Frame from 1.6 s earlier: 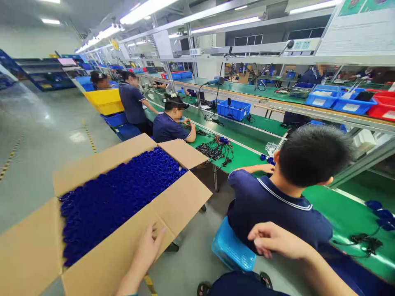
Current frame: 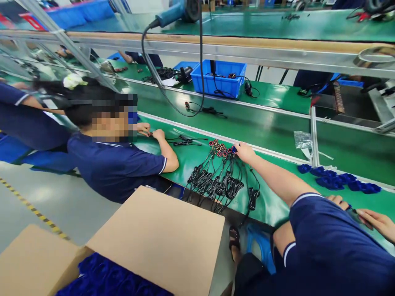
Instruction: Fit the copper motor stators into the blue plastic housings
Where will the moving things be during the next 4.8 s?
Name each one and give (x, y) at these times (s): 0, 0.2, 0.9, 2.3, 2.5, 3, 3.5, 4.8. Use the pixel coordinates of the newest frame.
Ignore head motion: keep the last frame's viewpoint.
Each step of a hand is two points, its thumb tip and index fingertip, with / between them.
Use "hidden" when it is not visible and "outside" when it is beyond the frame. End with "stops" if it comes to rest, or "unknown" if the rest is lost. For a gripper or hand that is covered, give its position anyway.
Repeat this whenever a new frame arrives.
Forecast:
blue housing with stator and cable: (233, 150) (259, 155) (281, 167) (281, 167) (281, 167) (281, 167) (281, 167) hidden
bunch of copper stators with black cables: (211, 171) (211, 171) (214, 176) (215, 180) (212, 180) (214, 181) (211, 182) (209, 172)
right hand: (236, 153)/(235, 147) (260, 159)/(257, 153) (235, 159)/(233, 146) (221, 162)/(220, 157) (216, 162)/(215, 156) (228, 168)/(229, 149) (218, 161)/(219, 157) (214, 146)/(214, 148)

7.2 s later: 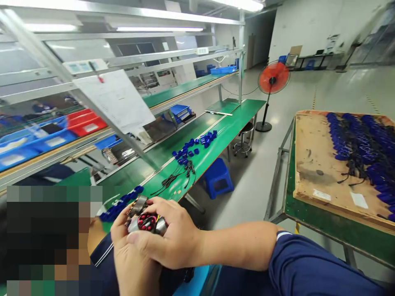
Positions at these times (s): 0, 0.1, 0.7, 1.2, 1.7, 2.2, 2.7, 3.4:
bunch of copper stators with black cables: (148, 220) (181, 182) (208, 113) (221, 96) (222, 112) (219, 116) (214, 116) (214, 116)
blue housing with stator and cable: hidden hidden (178, 161) (178, 161) (178, 161) (178, 161) (178, 161) (176, 169)
right hand: (121, 244)/(135, 220) (153, 207)/(160, 192) (211, 119)/(211, 119) (221, 99)/(221, 101) (216, 119)/(217, 122) (216, 124)/(218, 124) (195, 138)/(193, 139) (176, 156)/(175, 159)

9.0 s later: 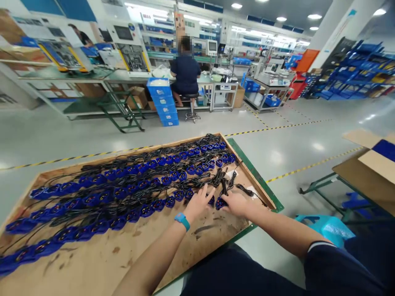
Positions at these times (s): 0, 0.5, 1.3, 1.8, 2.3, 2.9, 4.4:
blue housing with stator and cable: (207, 197) (210, 198) (212, 199) (211, 199) (205, 198) (205, 190) (207, 183)
bunch of blue housings with stators and cables: (221, 201) (224, 197) (232, 198) (232, 198) (231, 198) (224, 189) (222, 179)
left hand: (206, 206)/(214, 188) (216, 214)/(214, 193) (222, 204)/(219, 192) (223, 205)/(217, 197) (220, 206)/(212, 195) (214, 200)/(210, 188) (219, 186)/(214, 179)
right hand: (220, 210)/(224, 199) (228, 199)/(225, 184) (244, 189)/(236, 187) (230, 184)/(222, 179) (227, 180)/(226, 181) (227, 167)/(224, 166) (224, 184)/(223, 173)

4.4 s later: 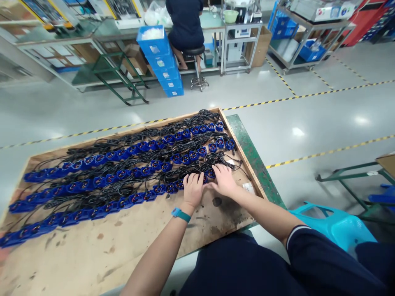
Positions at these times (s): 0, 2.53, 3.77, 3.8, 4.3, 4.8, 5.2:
right hand: (213, 181)/(213, 167) outside outside outside outside outside outside

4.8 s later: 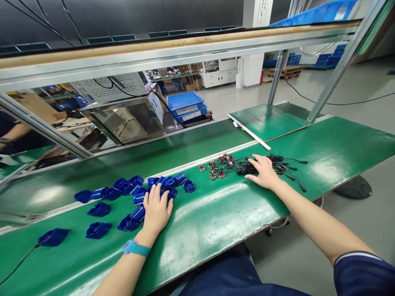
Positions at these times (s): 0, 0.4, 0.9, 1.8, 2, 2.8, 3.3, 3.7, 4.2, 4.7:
copper stator with black cable: hidden hidden hidden (207, 178) (207, 178) (205, 178) (197, 187) (192, 206) (184, 214) (185, 215)
copper stator with black cable: hidden hidden (210, 172) (201, 189) (200, 189) hidden hidden (197, 187) stops
left hand: (173, 199)/(172, 191) (192, 197)/(194, 188) (189, 195)/(188, 187) (206, 192)/(205, 189) (203, 190)/(203, 190) (202, 178)/(207, 178) (192, 197)/(200, 194) (198, 209)/(198, 203) (189, 216)/(190, 207) (186, 194)/(184, 184)
right hand: (246, 174)/(247, 160) (213, 177)/(210, 175) (208, 174)/(213, 169) (229, 186)/(230, 182) (226, 179)/(228, 181) (232, 204)/(238, 196) (236, 197)/(238, 191) (233, 196)/(247, 200) (241, 199)/(248, 196) (184, 228)/(184, 211)

